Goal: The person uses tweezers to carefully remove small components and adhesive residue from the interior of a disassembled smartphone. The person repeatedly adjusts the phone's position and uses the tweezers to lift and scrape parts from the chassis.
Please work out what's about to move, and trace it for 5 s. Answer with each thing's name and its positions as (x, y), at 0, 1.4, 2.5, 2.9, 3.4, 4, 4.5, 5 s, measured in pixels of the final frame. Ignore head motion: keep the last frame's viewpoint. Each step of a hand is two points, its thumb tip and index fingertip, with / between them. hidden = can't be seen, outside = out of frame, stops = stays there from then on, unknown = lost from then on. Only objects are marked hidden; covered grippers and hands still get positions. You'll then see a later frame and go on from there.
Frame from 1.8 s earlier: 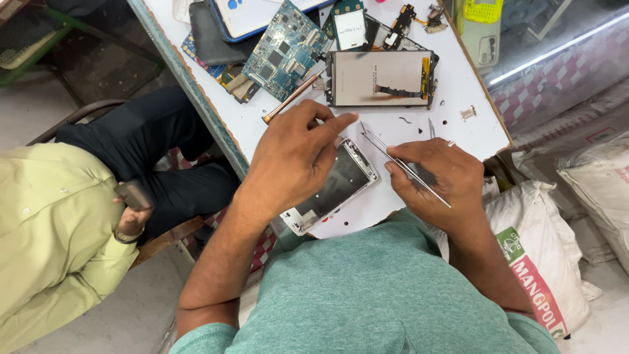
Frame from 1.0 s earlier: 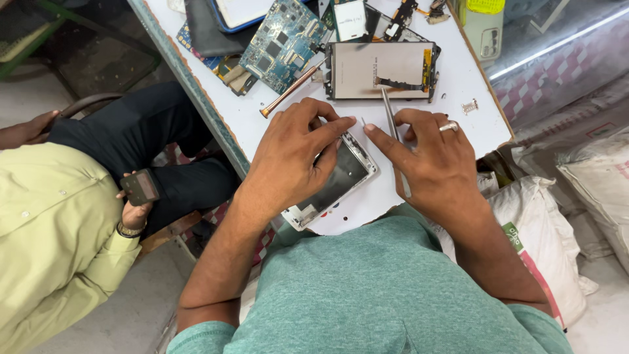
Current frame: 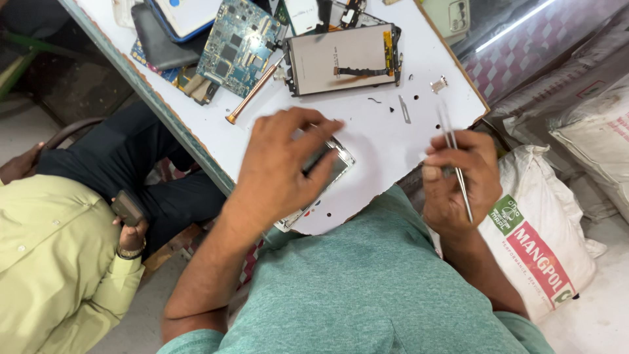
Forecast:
white phone chassis with black interior: (319, 177) (319, 177) (327, 161) (343, 173) (350, 175) stops
metal tweezers: (456, 165) (425, 153) (424, 148) (415, 144) (394, 137) (388, 134) stops
tiny thin metal strip: hidden (380, 146) (381, 139) (373, 133) hidden hidden hidden hidden
left hand: (335, 156)/(340, 127) (310, 131)/(294, 150) (345, 187)/(314, 109) (350, 157)/(344, 114) (348, 158)/(344, 124) (350, 161)/(346, 128) (351, 164)/(346, 128) (344, 156)/(346, 130)
right hand: (423, 162)/(428, 154) (380, 148)/(398, 140) (383, 142)/(400, 133) (371, 138)/(388, 127) (352, 135)/(365, 125) (349, 138)/(360, 126) stops

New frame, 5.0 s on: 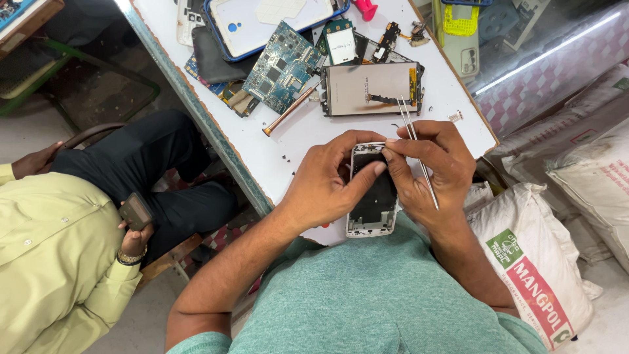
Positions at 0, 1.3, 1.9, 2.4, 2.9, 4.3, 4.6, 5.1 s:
metal tweezers: (419, 153) (460, 174) (439, 187) (439, 187) (435, 184) (437, 179) (445, 183) (439, 184)
left hand: (378, 167)/(380, 144) (378, 145)/(381, 147) (380, 149)/(379, 150) (380, 149)/(378, 151) (373, 147)/(378, 148) (369, 153)/(383, 148) (370, 153)/(383, 149) (378, 148)/(383, 148)
right hand: (383, 149)/(394, 143) (439, 165)/(443, 145) (404, 171)/(414, 165) (404, 168)/(413, 165) (404, 162)/(410, 160) (399, 161)/(409, 154) (408, 162)/(418, 158) (406, 164)/(414, 159)

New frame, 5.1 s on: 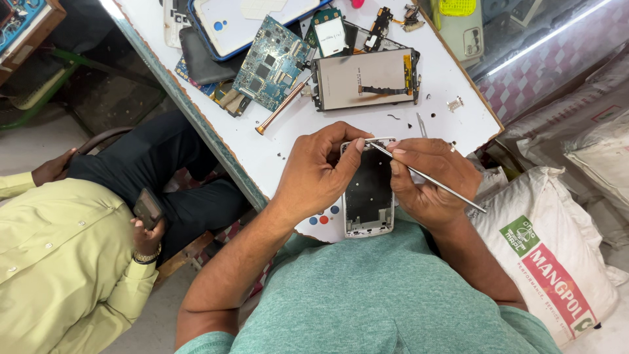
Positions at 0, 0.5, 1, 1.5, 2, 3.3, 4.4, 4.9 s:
metal tweezers: (427, 177) (432, 182) (433, 180) (426, 178) (436, 172) (439, 163) (412, 193) (405, 186)
right hand: (392, 158)/(399, 153) (398, 157)/(404, 155) (398, 157)/(404, 155) (390, 162)/(398, 155) (399, 156)/(411, 146) (405, 154)/(416, 146) (390, 172)/(389, 173) (389, 174)/(389, 174)

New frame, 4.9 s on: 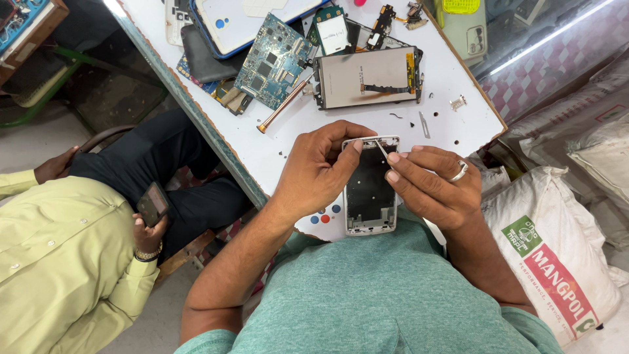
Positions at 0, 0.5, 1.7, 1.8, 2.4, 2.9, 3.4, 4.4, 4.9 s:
metal tweezers: (406, 184) (406, 184) (409, 191) (409, 191) (418, 192) (420, 188) (424, 184) (438, 185) (437, 177)
left hand: (359, 143)/(371, 139) (360, 152)/(371, 139) (367, 144)/(372, 138) (366, 143)/(372, 139) (366, 142)/(371, 142) (367, 143)/(372, 141) (370, 154)/(376, 142) (369, 141)/(375, 141) (365, 140)/(372, 141)
right hand: (390, 172)/(390, 172) (389, 171)/(389, 171) (391, 167)/(389, 170) (391, 167)/(389, 170) (388, 170)/(398, 168) (386, 168)/(400, 166) (390, 168)/(403, 163) (401, 168)/(417, 164) (403, 161)/(418, 158)

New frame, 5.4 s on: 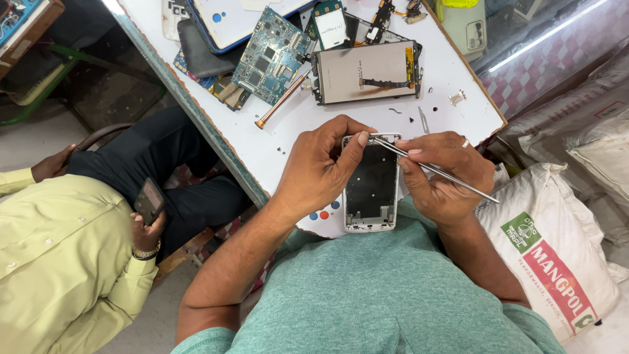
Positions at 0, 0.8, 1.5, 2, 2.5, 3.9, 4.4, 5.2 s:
metal tweezers: (434, 170) (428, 175) (422, 179) (429, 179) (427, 181) (432, 177) stops
left hand: (366, 137)/(371, 137) (358, 143)/(370, 139) (359, 144)/(372, 140) (357, 146)/(371, 141) (359, 146)/(373, 142) (355, 146)/(371, 141) (363, 151)/(371, 139) (359, 146)/(369, 141)
right hand: (402, 158)/(415, 152) (391, 161)/(407, 157) (384, 163)/(401, 161) (392, 161)/(407, 159) (389, 162)/(407, 162) (392, 159)/(410, 159) stops

